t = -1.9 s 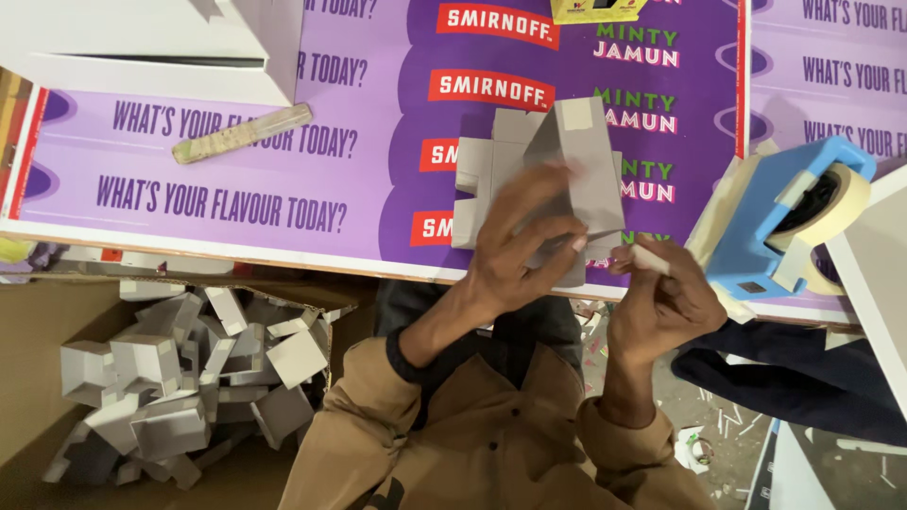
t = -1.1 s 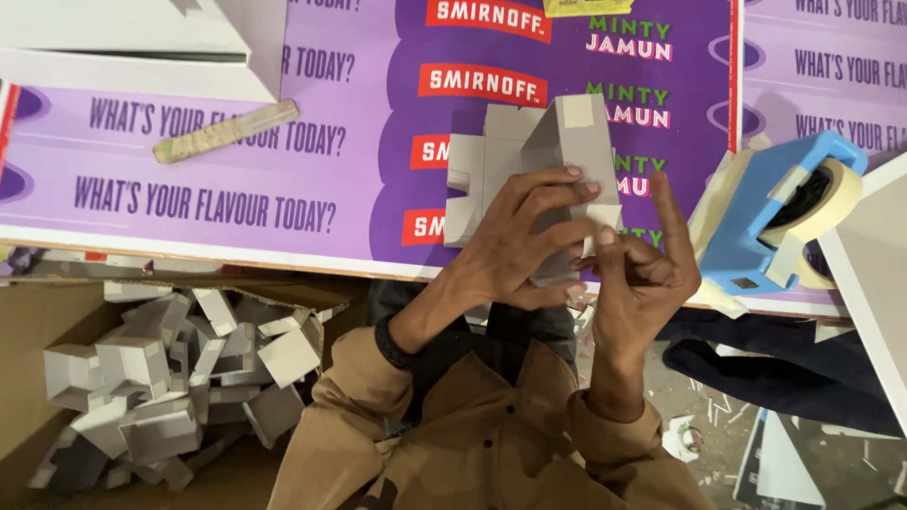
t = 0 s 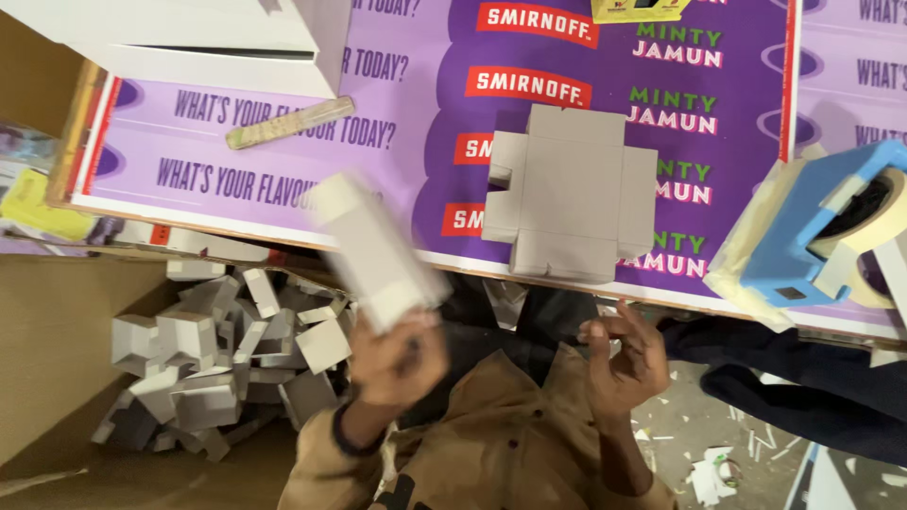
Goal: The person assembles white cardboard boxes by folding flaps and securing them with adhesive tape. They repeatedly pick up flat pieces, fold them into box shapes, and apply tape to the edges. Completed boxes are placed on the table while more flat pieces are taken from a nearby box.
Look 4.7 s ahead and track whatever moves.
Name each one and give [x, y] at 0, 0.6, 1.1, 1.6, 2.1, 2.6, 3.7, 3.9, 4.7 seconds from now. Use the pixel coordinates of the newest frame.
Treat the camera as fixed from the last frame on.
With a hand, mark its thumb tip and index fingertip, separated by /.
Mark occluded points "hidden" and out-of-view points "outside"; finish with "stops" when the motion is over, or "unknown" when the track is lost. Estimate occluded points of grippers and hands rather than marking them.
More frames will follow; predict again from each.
small grey-white cardboard box blank: [571, 191] [571, 191] [571, 191] [571, 191] [571, 191] [571, 191] [553, 244] [565, 267] [551, 296]
left hand: [424, 311]/[417, 308] [419, 423]/[407, 390] outside outside outside/[574, 492] [548, 480]/[567, 454] [514, 287]/[508, 251] [534, 288]/[481, 233] [517, 258]/[512, 239]
right hand: [597, 323]/[623, 301] [653, 409]/[670, 383] [782, 500]/[820, 473] [794, 481]/[839, 451] [818, 408]/[872, 367] [761, 413]/[813, 376] [586, 291]/[648, 258] [602, 309]/[646, 276] [597, 392]/[617, 295]

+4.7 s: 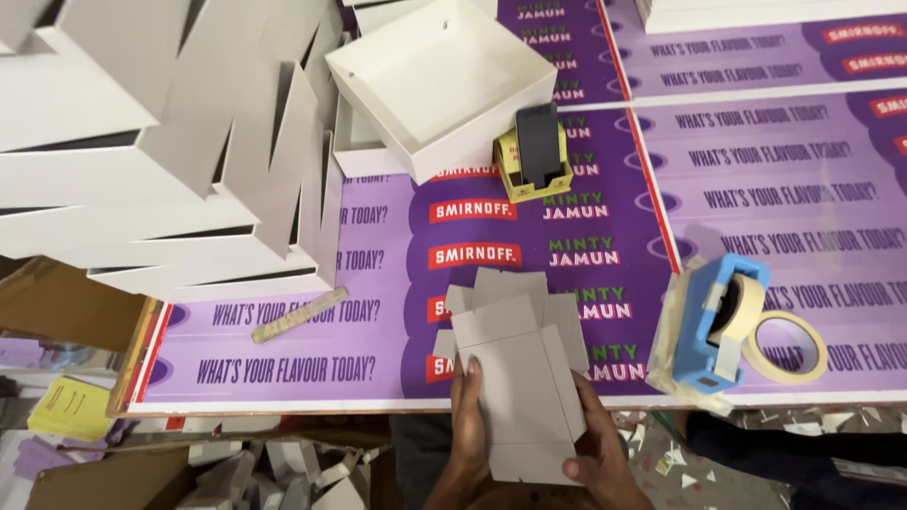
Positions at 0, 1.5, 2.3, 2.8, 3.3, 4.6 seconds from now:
small grey-white cardboard box blank: [519, 390] [506, 314] [527, 303] [532, 302] [529, 302] [506, 306]
short strip of masking tape: hidden hidden hidden [757, 394] [811, 361] [579, 303]
left hand: [472, 361]/[475, 349] [534, 343]/[535, 331] [526, 347]/[532, 336] [523, 346]/[531, 335] [524, 346]/[531, 333] [529, 353]/[528, 319]
right hand: [561, 458]/[565, 373] [548, 341]/[542, 329] [734, 359]/[729, 361] [756, 411]/[771, 403] [732, 370]/[810, 362] [546, 346]/[581, 297]

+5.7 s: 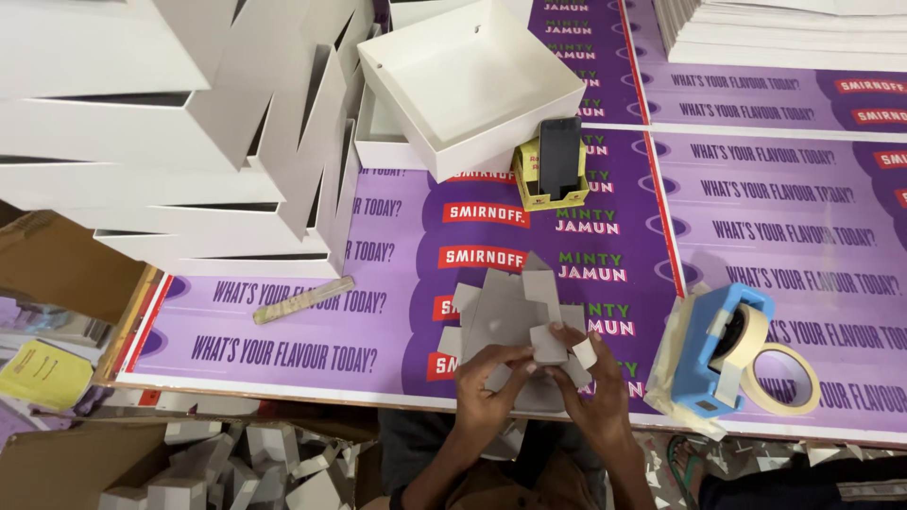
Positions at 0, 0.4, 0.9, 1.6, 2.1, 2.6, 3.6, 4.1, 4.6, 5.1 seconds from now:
small grey-white cardboard box blank: [539, 319] [541, 317] [545, 317] [546, 315] [550, 389] [546, 308] [542, 310] [537, 307] stops
short strip of masking tape: [584, 353] [579, 375] [557, 354] hidden hidden hidden hidden hidden hidden hidden
short strip of masking tape: hidden hidden hidden hidden hidden hidden hidden hidden [716, 394] [787, 369]
left hand: [529, 367]/[529, 352] [535, 361]/[536, 354] [542, 378]/[553, 353] [556, 392]/[560, 360] [551, 385]/[541, 356] [556, 356]/[551, 316] [554, 350]/[555, 330] [549, 348]/[554, 329] [545, 349]/[549, 337] [545, 345]/[550, 336]
right hand: [550, 365]/[594, 326] [586, 377]/[578, 365] [555, 362]/[577, 325] [555, 378]/[574, 349] [572, 403]/[576, 381] [560, 345]/[552, 330] [566, 384]/[596, 341] [731, 385]/[725, 383] [707, 419]/[717, 433] [724, 383]/[782, 367]

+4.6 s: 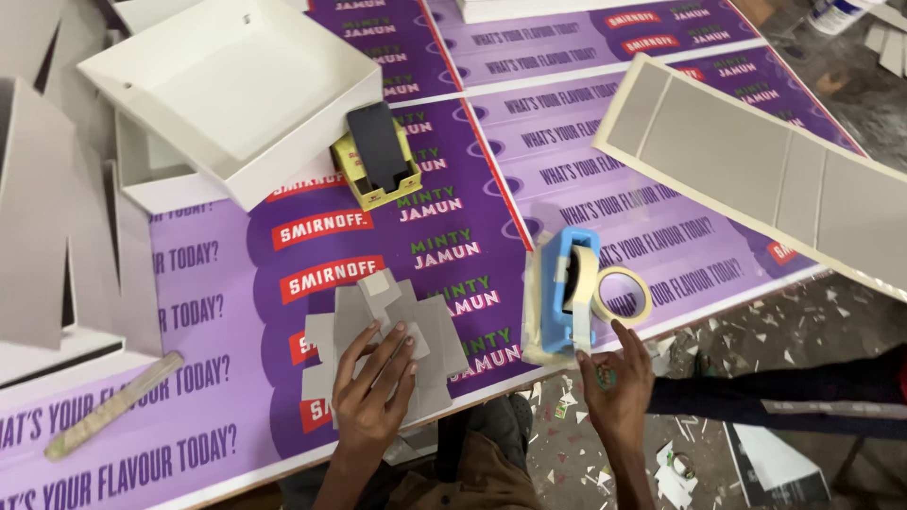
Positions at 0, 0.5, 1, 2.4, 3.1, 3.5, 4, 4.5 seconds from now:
small grey-white cardboard box blank: [385, 322] [387, 328] [389, 327] [395, 327] [382, 345] stops
short strip of masking tape: [582, 337] [627, 297] hidden [452, 304] [423, 359] [432, 346] [422, 360] hidden
left hand: [412, 366]/[412, 354] [410, 364]/[412, 353] [410, 367]/[412, 353] [406, 366]/[411, 342] [380, 373]/[371, 355] [399, 379]/[390, 372] [410, 389]/[400, 373] [421, 382]/[407, 353]
right hand: [580, 363]/[592, 371] [584, 327]/[623, 296] [589, 377]/[636, 345] [435, 358]/[459, 311] [415, 381]/[420, 346] [421, 381]/[434, 347] [420, 370]/[436, 318] [427, 366]/[432, 325]

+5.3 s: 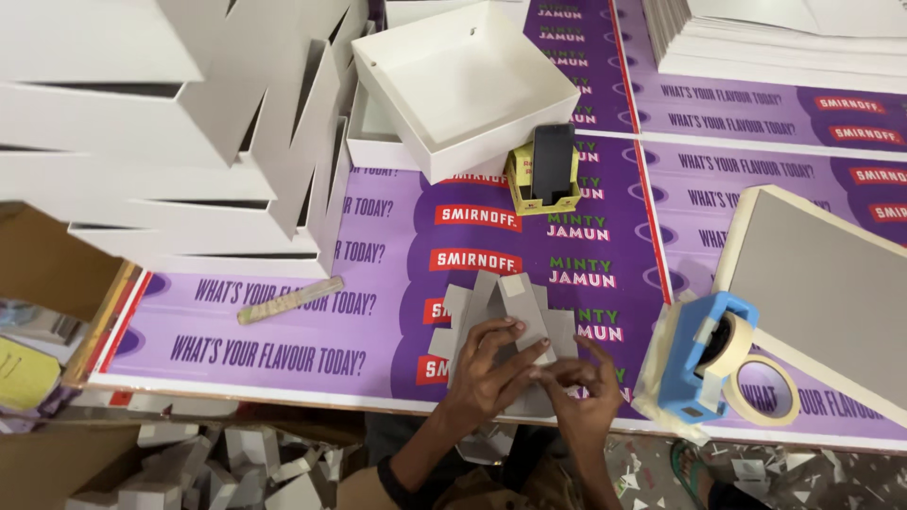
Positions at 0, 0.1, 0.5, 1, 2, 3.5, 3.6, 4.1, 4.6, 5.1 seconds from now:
small grey-white cardboard box blank: [520, 326] [520, 323] [522, 337] [228, 494] hidden hidden hidden hidden hidden hidden
small grey-white cardboard box blank: [507, 347] [507, 347] [507, 347] [514, 343] [526, 412] [527, 324] stops
left hand: [540, 374]/[544, 342] [539, 373]/[545, 347] [528, 404]/[498, 348] [461, 357]/[447, 328] [479, 374]/[493, 375] [536, 368]/[544, 346] [535, 366]/[543, 344] [533, 368]/[541, 350] stops
right hand: [546, 370]/[576, 335] [557, 366]/[583, 337] [533, 356]/[559, 320] outside/[391, 445] [571, 410]/[557, 387] [545, 366]/[542, 361] [544, 365]/[539, 359] [545, 366]/[556, 356] stops

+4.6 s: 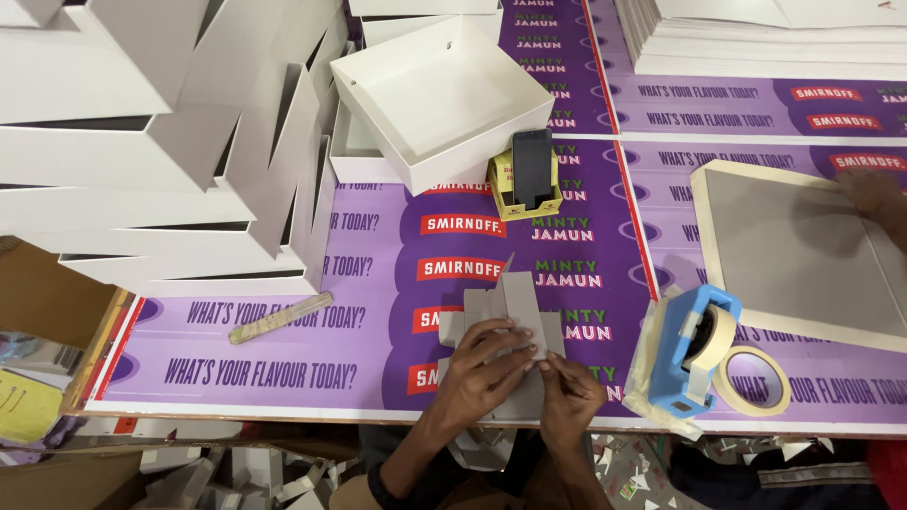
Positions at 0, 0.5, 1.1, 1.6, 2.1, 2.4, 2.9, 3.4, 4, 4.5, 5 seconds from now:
small grey-white cardboard box blank: [516, 323] [517, 322] [515, 321] [511, 316] [509, 314] [507, 313] [511, 314] [513, 322] [521, 316] [522, 315] [494, 313]
short strip of masking tape: hidden hidden hidden hidden [684, 402] [757, 408] [767, 386] [688, 352] [596, 312] [582, 320] [547, 314]
short strip of masking tape: hidden hidden hidden hidden hidden hidden [694, 385] [608, 411] [547, 342] [542, 342] hidden
left hand: [528, 368]/[533, 350] [525, 366]/[532, 351] [522, 362]/[528, 351] [517, 358]/[522, 349] [515, 359]/[520, 350] [515, 357]/[519, 349] [516, 360]/[519, 349] [526, 363]/[528, 355] [530, 378]/[540, 343] [529, 345]/[538, 324] [497, 338]/[477, 330]
right hand: [544, 365]/[551, 355] [546, 364]/[552, 358] [612, 390]/[640, 377] [699, 381]/[697, 382] [689, 415]/[691, 425] [745, 423]/[759, 416] [692, 399]/[766, 392] [616, 421]/[709, 414] [546, 356]/[599, 311] [548, 351]/[591, 316] [519, 369]/[548, 321]

